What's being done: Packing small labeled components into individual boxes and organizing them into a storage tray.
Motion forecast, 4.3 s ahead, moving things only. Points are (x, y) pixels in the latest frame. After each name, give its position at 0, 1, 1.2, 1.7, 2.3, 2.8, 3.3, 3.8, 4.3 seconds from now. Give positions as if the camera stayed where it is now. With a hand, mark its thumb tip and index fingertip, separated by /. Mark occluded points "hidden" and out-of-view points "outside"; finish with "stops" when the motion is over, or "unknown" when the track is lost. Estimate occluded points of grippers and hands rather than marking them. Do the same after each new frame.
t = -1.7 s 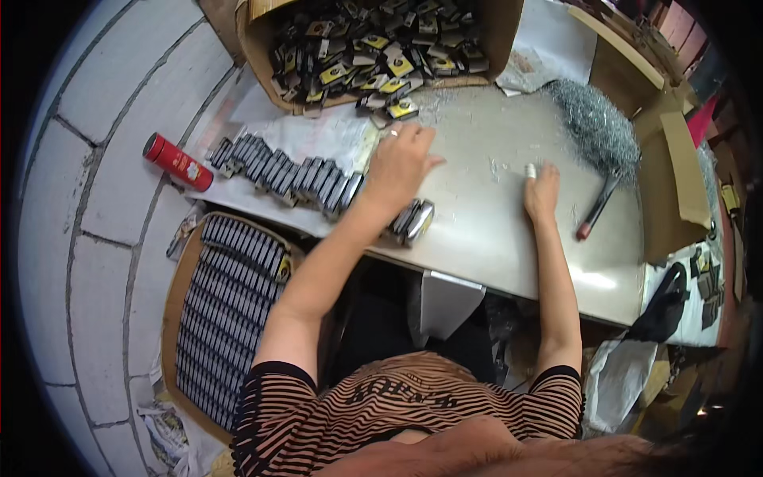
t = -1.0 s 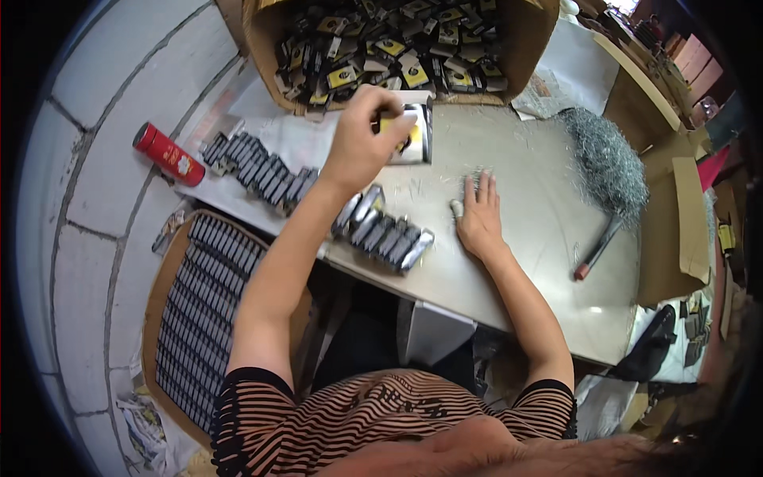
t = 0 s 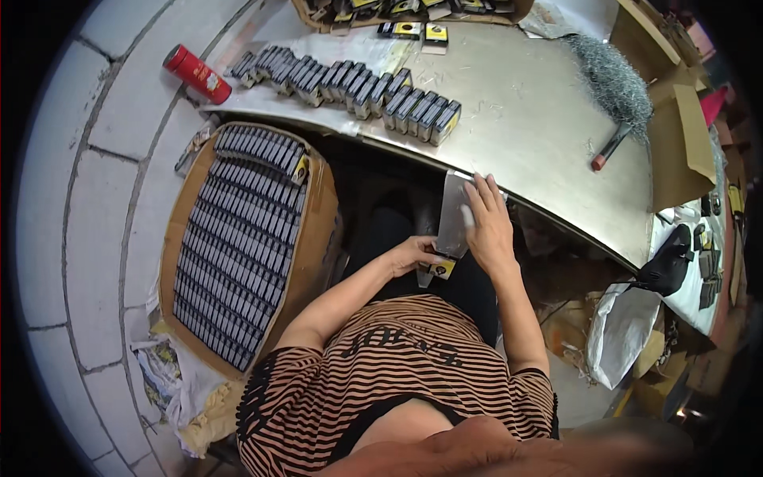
small yellow and black box: (441, 267) (433, 256) (433, 252) (459, 236) (452, 140) stops
small yellow and black box: (435, 37) (435, 37) (435, 37) (435, 37) (435, 38) (436, 38) (475, 36) (395, 250) (442, 266)
left hand: (440, 261)/(449, 246) (441, 258)/(429, 226) (440, 249)/(424, 212) (466, 224)/(466, 197) (470, 44)/(449, 33) (426, 47)/(430, 31) (453, 52)/(463, 29) (403, 254)/(406, 224) (437, 267)/(449, 249)
right hand: (478, 217)/(472, 185) (449, 237)/(439, 220) (448, 235)/(439, 226) (472, 219)/(466, 209) (542, 55)/(548, 49) (495, 81)/(492, 59) (472, 108)/(478, 86) (506, 142)/(512, 118) (484, 219)/(473, 184)

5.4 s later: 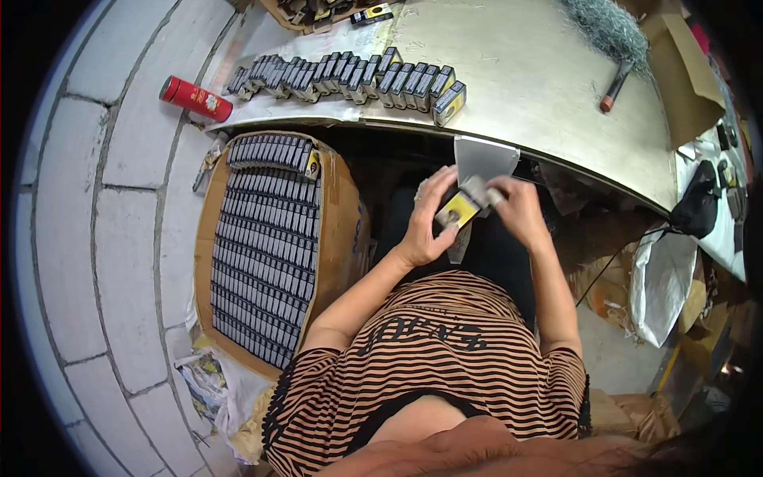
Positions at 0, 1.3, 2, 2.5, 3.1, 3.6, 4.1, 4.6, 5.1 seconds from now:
small yellow and black box: (460, 209) (474, 196) (477, 203) (456, 218) (456, 217) (469, 98) (430, 92) (439, 97) (457, 94)
long row of small filled boxes: (377, 79) (377, 79) (377, 79) (377, 79) (377, 79) (377, 79) (353, 81) (359, 84) (361, 79)
left hand: (454, 227)/(454, 175) (469, 197)/(470, 177) (475, 220)/(472, 181) (464, 213)/(448, 187) (465, 209)/(453, 166) (467, 58)/(449, 54) (427, 70)/(421, 63) (359, 53)/(344, 44) (291, 74)/(275, 84)
right hand: (495, 192)/(490, 185) (500, 171)/(496, 170) (495, 170)/(476, 156) (475, 195)/(466, 188) (473, 202)/(467, 193) (455, 137)/(482, 101) (438, 113)/(436, 69) (441, 117)/(443, 64) (454, 117)/(481, 72)

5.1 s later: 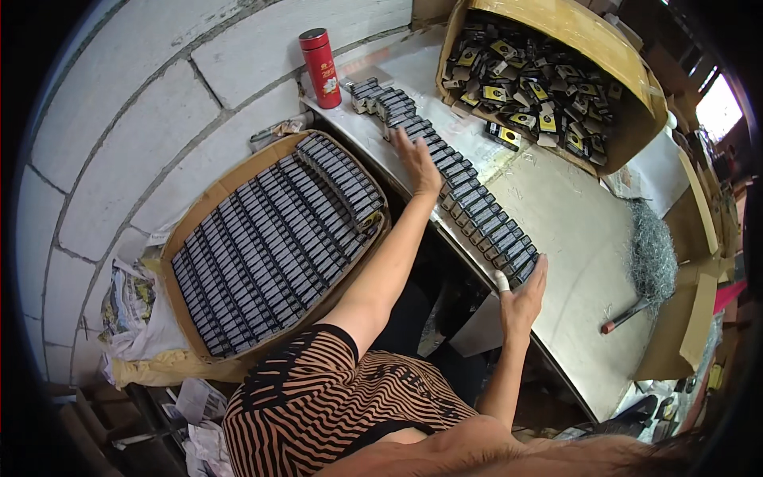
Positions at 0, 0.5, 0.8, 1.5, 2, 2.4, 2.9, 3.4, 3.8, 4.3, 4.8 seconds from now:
long row of small filled boxes: (467, 196) (473, 195) (469, 201) (520, 215) (530, 254) (530, 251) (479, 226) (308, 207) (322, 203) (320, 200) (315, 198)
left hand: (419, 136)/(396, 127) (436, 129)/(428, 120) (440, 135)/(431, 128) (484, 159)/(461, 134) (490, 208)/(473, 181) (489, 179)/(462, 176) (410, 153)/(407, 154) (263, 156)/(265, 156) (286, 151)/(285, 150) (278, 156)/(272, 157) (278, 160)/(264, 160)
right hand: (504, 275)/(548, 258) (528, 264)/(544, 262) (523, 259)/(538, 262) (550, 285)/(589, 283) (560, 310)/(581, 303) (579, 298)/(580, 317) (541, 279)/(531, 282) (360, 245)/(358, 249) (361, 259)/(376, 250) (368, 251)/(381, 241) (357, 253)/(378, 222)

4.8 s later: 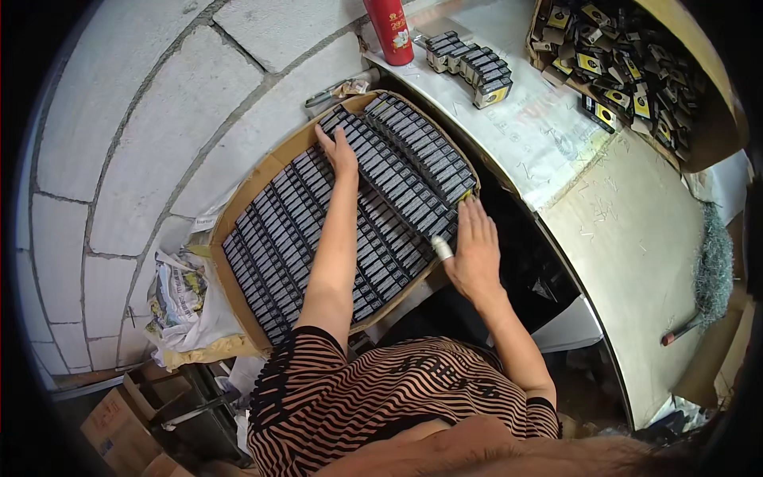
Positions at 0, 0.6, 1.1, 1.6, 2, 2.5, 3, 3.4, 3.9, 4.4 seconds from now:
flat metal tool with red-tipped handle: (682, 330) (682, 330) (682, 330) (682, 330) (682, 330) (682, 330) (682, 330) (678, 326) (668, 340) (670, 355)
clump of silver metal pins: (714, 270) (714, 270) (714, 270) (714, 270) (714, 270) (714, 270) (714, 270) (710, 278) (697, 263) (692, 265)
left hand: (336, 126)/(317, 125) (343, 141)/(325, 137) (389, 178)/(369, 168) (350, 155)/(338, 150) (341, 123)/(321, 120) (348, 122)/(324, 114) (372, 129)/(359, 110) (398, 222)/(399, 194) (357, 280)/(362, 261) (612, 221)/(628, 211)
right hand: (441, 241)/(466, 207) (428, 248)/(462, 212) (429, 245)/(464, 210) (427, 244)/(467, 209) (454, 255)/(489, 220) (518, 270)/(545, 237) (672, 327)/(686, 333) (659, 331)/(675, 330) (650, 355)/(669, 343) (652, 372)/(669, 370)

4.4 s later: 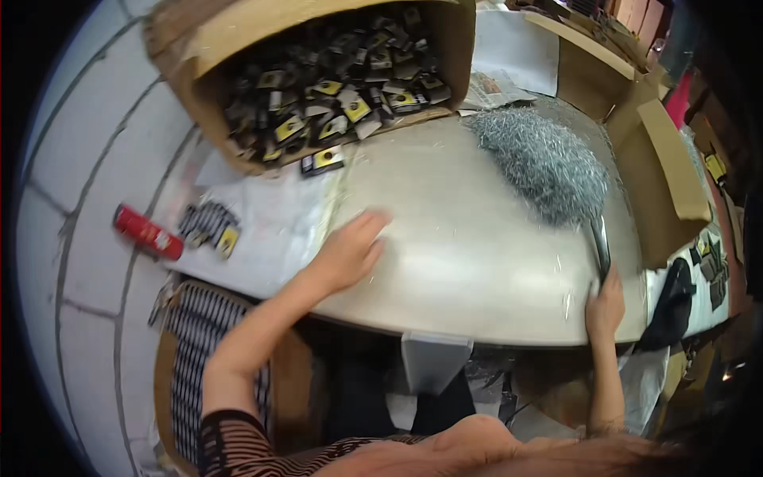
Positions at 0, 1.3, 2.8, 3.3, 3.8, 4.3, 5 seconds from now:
flat metal tool with red-tipped handle: (602, 253) (606, 297) hidden (598, 271) (540, 188) (553, 191) (564, 216)
clump of silver metal pins: (544, 165) (552, 218) (519, 209) (539, 106) (540, 20) (541, 15) (555, 42)
newspaper-wrapped magnet: (492, 92) (472, 124) (430, 227) (430, 22) hidden hidden outside
left hand: (381, 241)/(390, 217) (471, 171)/(477, 173) (436, 240)/(431, 205) (411, 73)/(413, 17) unknown
right hand: (598, 285)/(616, 263) (608, 325)/(616, 292) (544, 304)/(544, 294) (599, 273)/(584, 278) (538, 191)/(530, 190) (551, 187)/(543, 200) (561, 225)/(549, 229)

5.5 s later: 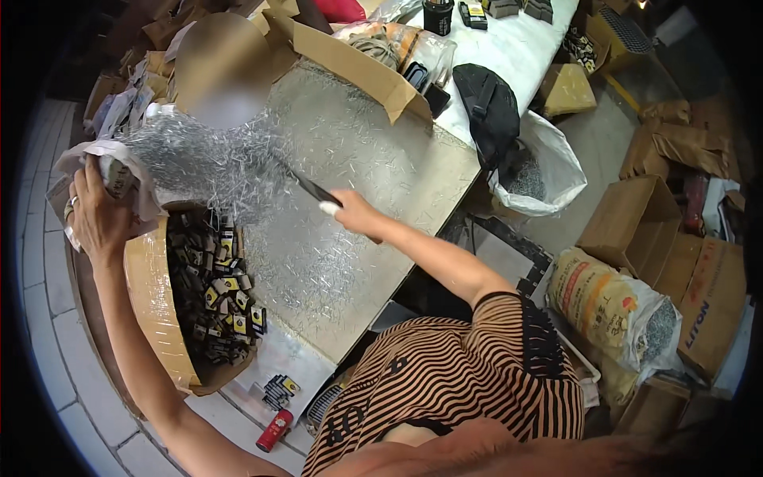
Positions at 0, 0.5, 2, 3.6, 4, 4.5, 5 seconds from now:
flat metal tool with red-tipped handle: (320, 194) (323, 154) (324, 154) (307, 119) stops
clump of silver metal pins: (209, 161) (216, 136) (228, 156) (254, 131) stops
newspaper-wrapped magnet: (110, 185) (112, 174) (128, 192) (234, 193) stops
large taped cardboard carton: (188, 298) (188, 298) (188, 298) (188, 298) (208, 309) (210, 305) (202, 303)
pile of empty yellow and black boxes: (215, 290) (215, 290) (215, 290) (215, 290) (235, 294) (261, 299) (245, 303)
left hand: (115, 189)/(90, 154) (123, 171)/(98, 140) (135, 185)/(105, 177) (253, 390)/(248, 398) (257, 384)/(248, 389) (238, 377)/(238, 377) (275, 379)/(269, 383)
right hand: (320, 206)/(331, 207) (323, 167)/(334, 173) (328, 170)/(337, 176) (238, 183)/(220, 167) (219, 192)/(214, 182) (212, 173)/(204, 161) (264, 261)/(250, 256)

